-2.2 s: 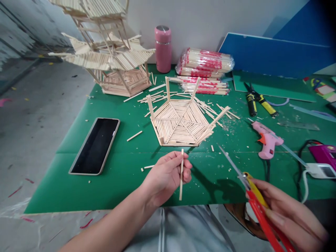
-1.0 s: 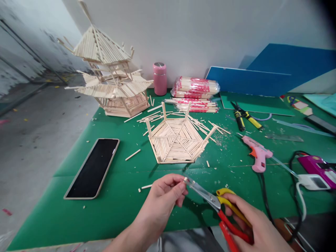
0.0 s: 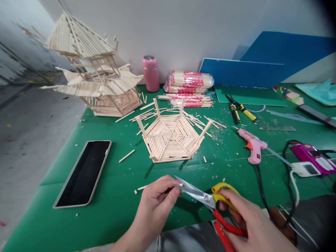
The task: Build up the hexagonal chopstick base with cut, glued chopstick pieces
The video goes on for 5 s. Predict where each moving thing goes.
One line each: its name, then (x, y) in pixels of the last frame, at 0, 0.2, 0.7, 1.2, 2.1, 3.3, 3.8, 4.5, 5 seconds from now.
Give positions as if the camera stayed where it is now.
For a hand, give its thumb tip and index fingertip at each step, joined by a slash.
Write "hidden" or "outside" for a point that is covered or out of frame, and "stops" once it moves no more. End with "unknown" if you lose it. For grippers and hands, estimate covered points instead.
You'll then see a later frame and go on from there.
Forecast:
left hand: (181, 188)/(185, 192) (180, 189)/(186, 194) (181, 188)/(185, 195) (182, 195)/(190, 200) (178, 194)/(187, 199) (181, 197)/(186, 205) (179, 194)/(186, 199) (179, 198)/(186, 203) (178, 191)/(182, 202)
right hand: (226, 222)/(216, 194) (225, 223)/(215, 195) (223, 222)/(214, 196) (216, 221)/(215, 205) (212, 221)/(214, 207) (213, 224)/(212, 213) (213, 219)/(215, 208) (214, 224)/(213, 207) (209, 218)/(208, 200)

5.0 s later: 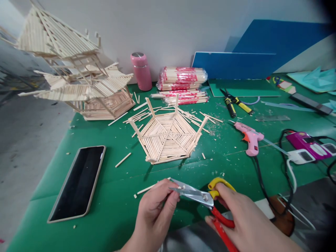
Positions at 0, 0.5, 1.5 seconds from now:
red and yellow handled scissors: (213, 201) (213, 203) (232, 162)
cut chopstick piece: (178, 190) (180, 192) (172, 206)
left hand: (178, 193)/(183, 204) (176, 197)/(184, 201) (174, 180)/(180, 181)
right hand: (212, 216)/(209, 197) (214, 220)/(214, 203) (237, 173)/(240, 161)

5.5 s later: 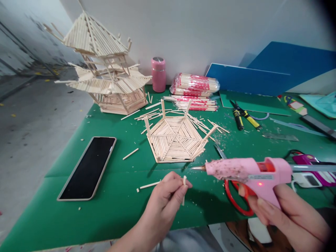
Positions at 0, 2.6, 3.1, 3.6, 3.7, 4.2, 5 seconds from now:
pink hot glue gun: hidden hidden hidden (237, 181) (252, 179) (256, 150) (240, 152)
cut chopstick piece: (184, 190) (162, 174) (163, 174) (167, 176) (170, 177) (177, 180) (178, 179)
left hand: (186, 185)/(194, 192) (157, 167)/(160, 168) (158, 167)/(161, 169) (160, 169)/(166, 171) (162, 171)/(168, 173) (170, 173)/(176, 177) (176, 185)/(180, 182)

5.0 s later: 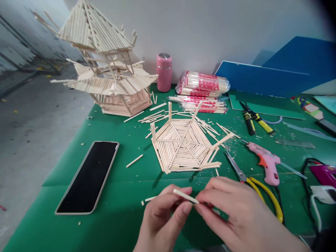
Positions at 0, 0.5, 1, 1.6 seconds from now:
cut chopstick piece: (192, 200) (186, 121) (179, 153) (179, 161)
left hand: (190, 207)/(194, 204) (159, 177)/(161, 171) (161, 176)/(163, 161) (162, 175)/(165, 161)
right hand: (204, 202)/(203, 213) (191, 126)/(189, 131) (187, 153)/(194, 157) (191, 161)/(192, 163)

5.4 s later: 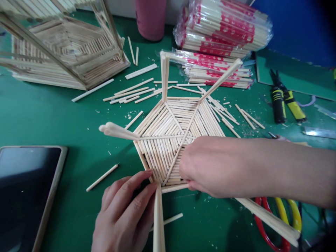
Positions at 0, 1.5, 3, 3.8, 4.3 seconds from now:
cut chopstick piece: hidden (198, 201) hidden hidden (194, 189)
left hand: (151, 196)/(157, 186) (219, 225)/(232, 211) (216, 193)/(212, 196) (216, 193)/(212, 196) outside/(216, 241)

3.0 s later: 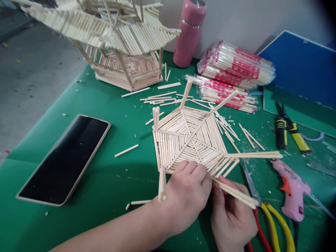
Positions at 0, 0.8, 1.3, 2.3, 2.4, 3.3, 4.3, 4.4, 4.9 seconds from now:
cut chopstick piece: hidden hidden (191, 177) (191, 177) (191, 177) (190, 180) (174, 176) stops
left hand: (208, 182)/(205, 187) (208, 183)/(205, 188) (193, 222)/(201, 213) (175, 182)/(170, 164) (176, 181)/(170, 165) (172, 185)/(170, 168) (172, 187)/(170, 174) stops
right hand: (216, 188)/(219, 179) (215, 188)/(218, 179) (230, 205)/(239, 190) (227, 191)/(224, 180) (227, 191)/(222, 180) (203, 198)/(195, 188) (177, 181)/(174, 179) stops

